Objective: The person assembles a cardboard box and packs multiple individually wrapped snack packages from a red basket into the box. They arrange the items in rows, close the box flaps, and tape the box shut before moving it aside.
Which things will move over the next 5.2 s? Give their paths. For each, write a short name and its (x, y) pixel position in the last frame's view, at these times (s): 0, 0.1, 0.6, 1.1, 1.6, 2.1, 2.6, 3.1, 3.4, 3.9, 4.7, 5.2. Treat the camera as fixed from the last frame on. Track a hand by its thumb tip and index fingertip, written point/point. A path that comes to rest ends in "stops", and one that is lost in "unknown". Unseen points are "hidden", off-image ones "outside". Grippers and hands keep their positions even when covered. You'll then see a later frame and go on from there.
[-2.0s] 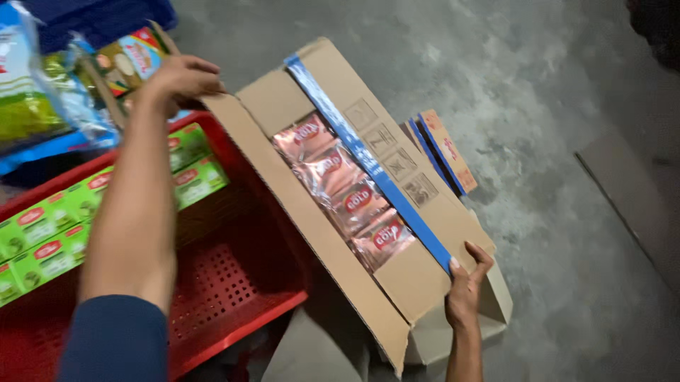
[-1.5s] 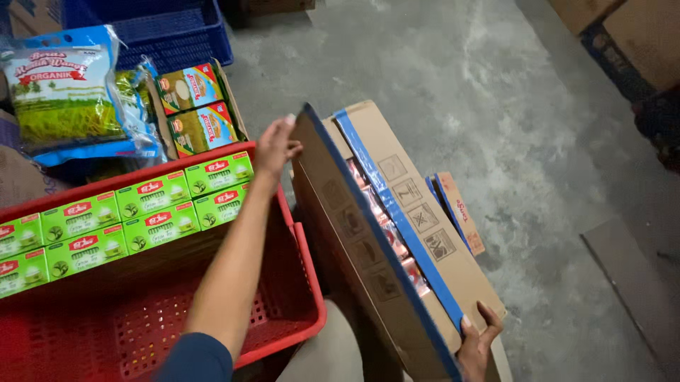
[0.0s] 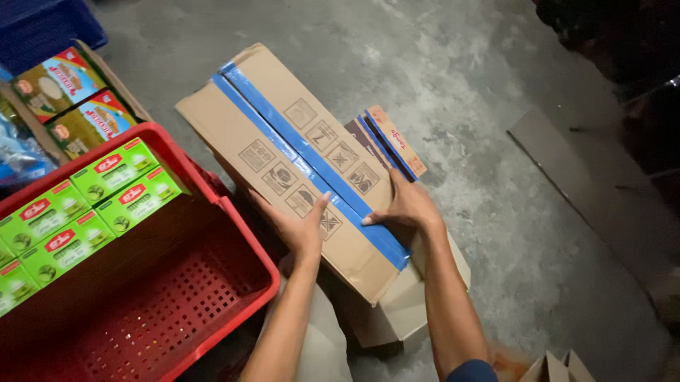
long cardboard box with blue tape: (303, 170) (301, 170) (306, 171) (299, 163) (301, 162) (305, 170) (296, 179) (306, 168) (351, 126) (396, 103) (381, 128) (391, 123)
left hand: (330, 206)/(253, 196) (329, 205)/(252, 193) (330, 199)/(250, 190) (328, 202)/(252, 191) (330, 200)/(254, 188) (315, 198)/(260, 190) (278, 223)/(276, 216) (297, 187)/(302, 180) (353, 165)/(345, 154) (408, 108)/(379, 95) (390, 144)/(362, 138) (402, 134)/(369, 138)
right hand: (360, 229)/(381, 178) (361, 228)/(381, 177) (361, 225)/(378, 169) (361, 225)/(377, 168) (366, 222)/(381, 163) (373, 182)/(374, 157) (356, 164)/(348, 143) (371, 137)/(358, 121) (425, 102)/(411, 91) (453, 83)/(450, 78) (424, 125)/(418, 113) (427, 120)/(424, 106)

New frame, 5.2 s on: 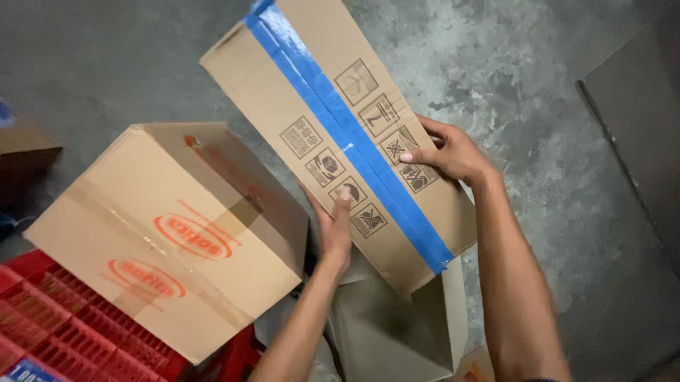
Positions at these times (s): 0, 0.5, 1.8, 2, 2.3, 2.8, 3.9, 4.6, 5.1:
long cardboard box with blue tape: (345, 138) (343, 140) (429, 325) stops
empty open pale cardboard box: (395, 324) (395, 324) (329, 277) (291, 266) (297, 303) outside outside outside outside
left hand: (349, 194)/(298, 184) (345, 202)/(308, 201) (227, 345)/(216, 313) (172, 360)/(156, 330) outside/(131, 365) outside outside outside outside
right hand: (400, 168)/(404, 119) (402, 146)/(402, 122) (358, 358)/(381, 348) (344, 346)/(366, 330) outside/(385, 370) outside outside outside outside

